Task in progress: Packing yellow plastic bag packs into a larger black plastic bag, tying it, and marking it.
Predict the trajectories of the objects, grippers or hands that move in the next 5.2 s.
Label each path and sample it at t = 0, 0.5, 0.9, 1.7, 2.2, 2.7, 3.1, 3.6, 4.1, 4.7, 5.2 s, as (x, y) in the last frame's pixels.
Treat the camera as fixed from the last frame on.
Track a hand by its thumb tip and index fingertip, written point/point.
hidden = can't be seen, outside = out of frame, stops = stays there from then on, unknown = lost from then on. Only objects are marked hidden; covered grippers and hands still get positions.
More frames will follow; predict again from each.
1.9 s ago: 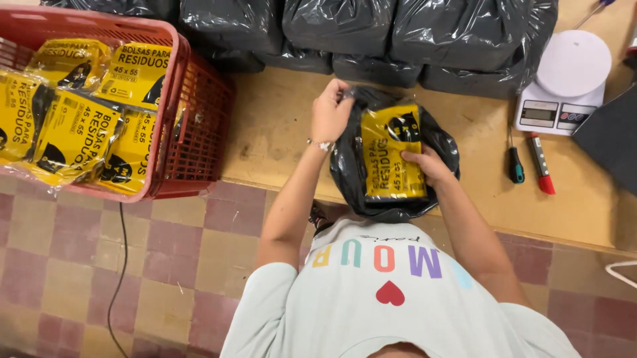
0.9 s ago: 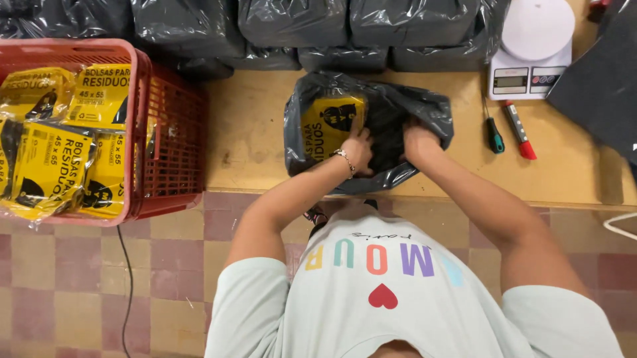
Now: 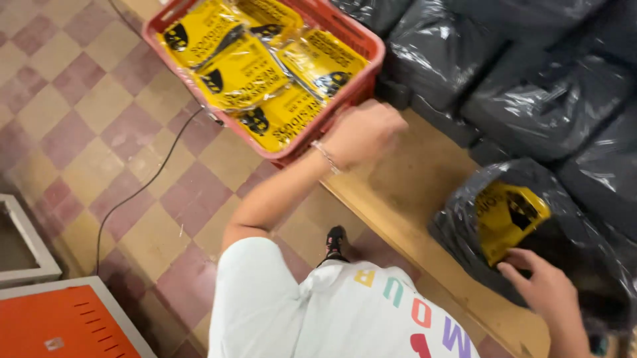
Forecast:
yellow bag pack: (242, 77) (226, 64) (227, 71) (227, 72) (242, 72) (373, 191) (372, 192) (378, 204) (360, 218) (377, 182) (357, 178)
yellow bag pack: hidden hidden hidden hidden hidden (389, 171) (382, 171) (375, 171) (375, 171) hidden hidden
left hand: (394, 134)/(388, 138) (265, 84)/(257, 45) (256, 52)/(259, 54) (241, 63)/(252, 58) (213, 77)/(218, 74) (359, 175)/(344, 160) (352, 171)/(340, 173) (357, 190)/(349, 183) (338, 201)/(343, 202) (350, 170)/(339, 161) (337, 171)/(350, 175)
right hand: (503, 268)/(508, 255) (352, 188)/(349, 179) (306, 166)/(304, 163) (335, 170)/(331, 167) (331, 174)/(352, 135) (389, 198)/(403, 194) (384, 212)/(405, 212) (390, 217)/(409, 214) (382, 224)/(383, 228) (406, 192)/(420, 191) (366, 171)/(367, 154)

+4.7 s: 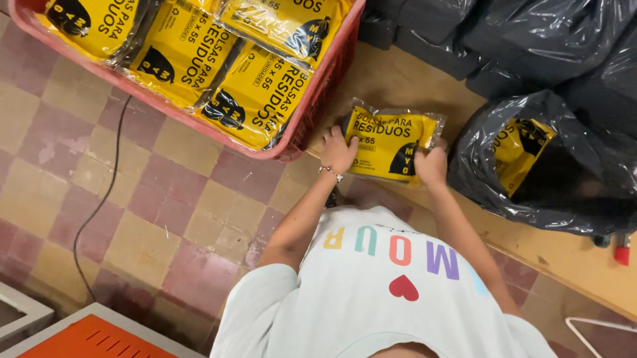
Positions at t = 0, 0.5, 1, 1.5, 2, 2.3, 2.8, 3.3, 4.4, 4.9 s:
yellow bag pack: (388, 144) (379, 154) (396, 136) (397, 122) (397, 122) (397, 122) (397, 122) (397, 122) (397, 122) hidden
yellow bag pack: (284, 20) (284, 20) (284, 20) (284, 20) (304, 14) outside (283, 14) (283, 9) (413, 146) (398, 127)
left hand: (356, 138)/(339, 130) (346, 146)/(358, 144) (360, 126)/(350, 114) outside (282, 5)/(265, 6) outside outside outside (379, 135)/(368, 129) (360, 117)/(347, 96)
right hand: (420, 147)/(433, 141) (398, 150)/(393, 127) (430, 138)/(431, 135) (402, 149)/(421, 123) (394, 149)/(398, 137) (408, 152)/(409, 144) (413, 158)/(412, 152) (391, 160)/(393, 155) (473, 140)/(465, 149) (427, 148)/(453, 139)

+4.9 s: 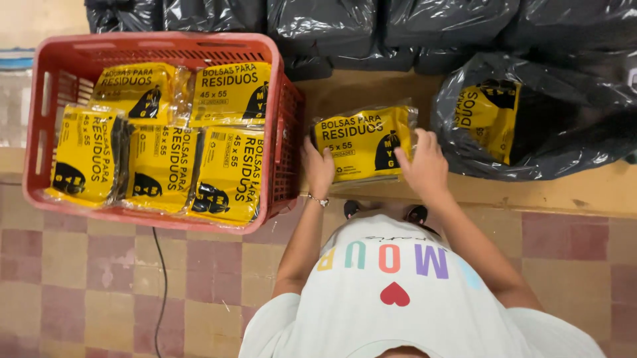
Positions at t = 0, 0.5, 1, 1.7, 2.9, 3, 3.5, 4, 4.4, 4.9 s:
large black plastic bag: (532, 119) (532, 119) (532, 119) (532, 119) (503, 129) (509, 131) (512, 137) (534, 138) (556, 139) (515, 131)
yellow bag pack: (362, 144) (387, 147) (380, 177) outside (620, 132) outside outside outside outside hidden
left hand: (326, 149)/(307, 137) (378, 119)/(354, 125) (354, 168)/(347, 166) (606, 123)/(567, 123) (593, 195)/(589, 185) (593, 193)/(585, 187) (602, 204)/(587, 196) (535, 152)/(525, 136) (509, 136)/(502, 126) (443, 156)/(419, 136)
right hand: (396, 151)/(415, 133) (379, 167)/(381, 177) (362, 197)/(372, 178) (560, 137)/(546, 136) (547, 122)/(552, 107) (558, 136)/(573, 106) (605, 106)/(612, 97) (616, 79)/(605, 69) outside (634, 146)/outside

